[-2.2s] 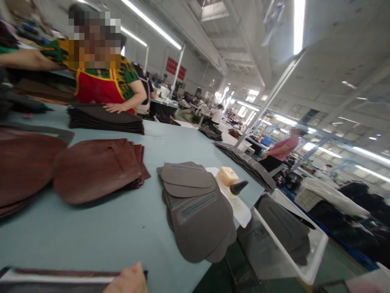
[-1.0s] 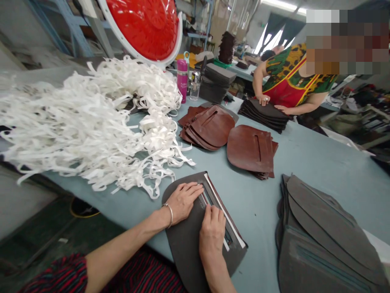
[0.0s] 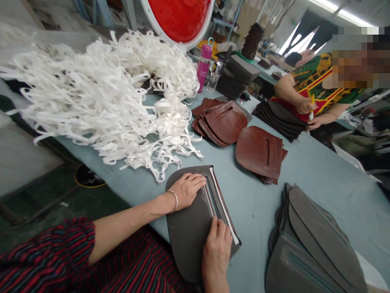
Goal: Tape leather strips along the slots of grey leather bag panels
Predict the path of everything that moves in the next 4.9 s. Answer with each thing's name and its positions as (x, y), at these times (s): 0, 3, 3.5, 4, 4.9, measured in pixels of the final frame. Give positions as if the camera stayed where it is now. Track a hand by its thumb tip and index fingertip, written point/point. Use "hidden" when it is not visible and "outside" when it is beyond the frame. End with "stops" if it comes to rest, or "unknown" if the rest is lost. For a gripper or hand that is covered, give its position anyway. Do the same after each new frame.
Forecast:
grey leather bag panel with white-taped slot: (197, 226) hidden (220, 214) (212, 205) (216, 208)

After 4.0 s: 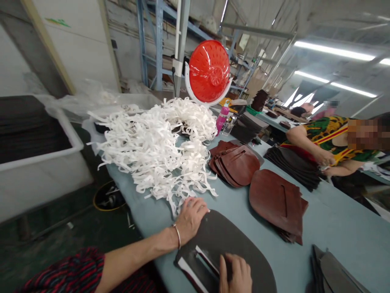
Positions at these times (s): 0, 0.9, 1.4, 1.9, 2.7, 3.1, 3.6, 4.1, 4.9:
grey leather bag panel with white-taped slot: (224, 256) (230, 261) (230, 261) (230, 261) (226, 259) (228, 259) (224, 254) (223, 251) (222, 250)
left hand: (202, 214)/(209, 213) (233, 249)/(238, 244) unknown
right hand: (222, 258)/(224, 256) (234, 253)/(229, 255) unknown

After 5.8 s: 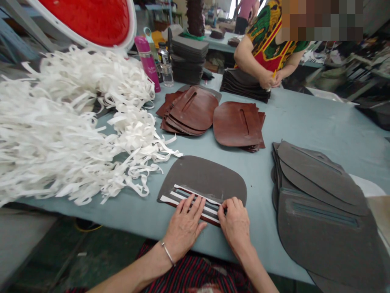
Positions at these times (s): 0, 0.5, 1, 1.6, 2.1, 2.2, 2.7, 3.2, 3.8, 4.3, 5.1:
grey leather bag panel with white-taped slot: (204, 190) (204, 190) (204, 190) (203, 191) (202, 190) (204, 190) (203, 190) (203, 190) (203, 190) (204, 194) (211, 192)
left hand: (205, 220)/(207, 200) (212, 227)/(212, 203) (222, 233)/(218, 206) (223, 235)/(220, 206) (223, 234)/(222, 208) (224, 233)/(223, 208) (226, 233)/(225, 209) (225, 233)/(223, 209) (225, 228)/(226, 209) (176, 201)/(177, 191) (180, 195)/(179, 189)

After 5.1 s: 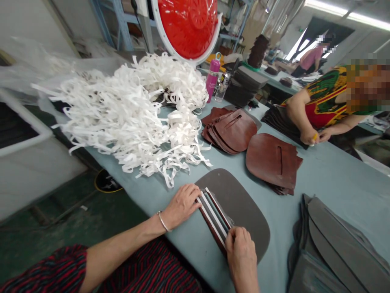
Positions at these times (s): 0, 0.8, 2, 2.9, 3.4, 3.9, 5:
grey leather bag panel with white-taped slot: (230, 215) (232, 224) (231, 226) (229, 225) (229, 227) (229, 227) (230, 218)
left hand: (202, 203)/(203, 197) (200, 201)/(206, 196) (200, 201)/(205, 199) (201, 206)/(208, 203) (201, 205)/(207, 203) (201, 205)/(208, 202) (211, 226)/(220, 222)
right hand: (231, 232)/(230, 237) (209, 212)/(207, 203) (207, 212)/(204, 202) (230, 275)/(226, 258) (208, 215)/(205, 207) (220, 250)/(218, 236) (226, 265)/(223, 249)

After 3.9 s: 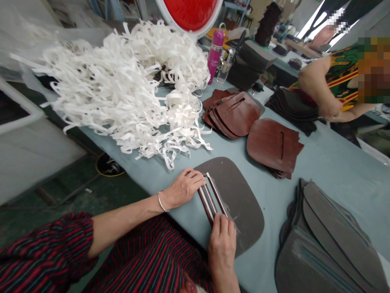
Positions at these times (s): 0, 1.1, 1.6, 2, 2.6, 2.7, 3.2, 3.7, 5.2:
grey leather bag panel with white-taped slot: (228, 206) (229, 198) (230, 199) (231, 200) (229, 197) (229, 197) (229, 199) (230, 199) (229, 229)
left hand: (201, 186)/(208, 184) (211, 205)/(219, 201) (207, 195)/(212, 183) (206, 190)/(211, 177) (205, 188)/(211, 179) (205, 188)/(211, 179) (205, 187)/(211, 178) (203, 183)/(210, 177) (218, 221)/(222, 220)
right hand: (219, 225)/(217, 213) (224, 237)/(221, 224) (223, 239)/(219, 222) (223, 239)/(219, 222) (233, 242)/(235, 237) (232, 242)/(234, 235) (228, 240)/(222, 233) (227, 239)/(223, 230) (236, 198)/(232, 198)

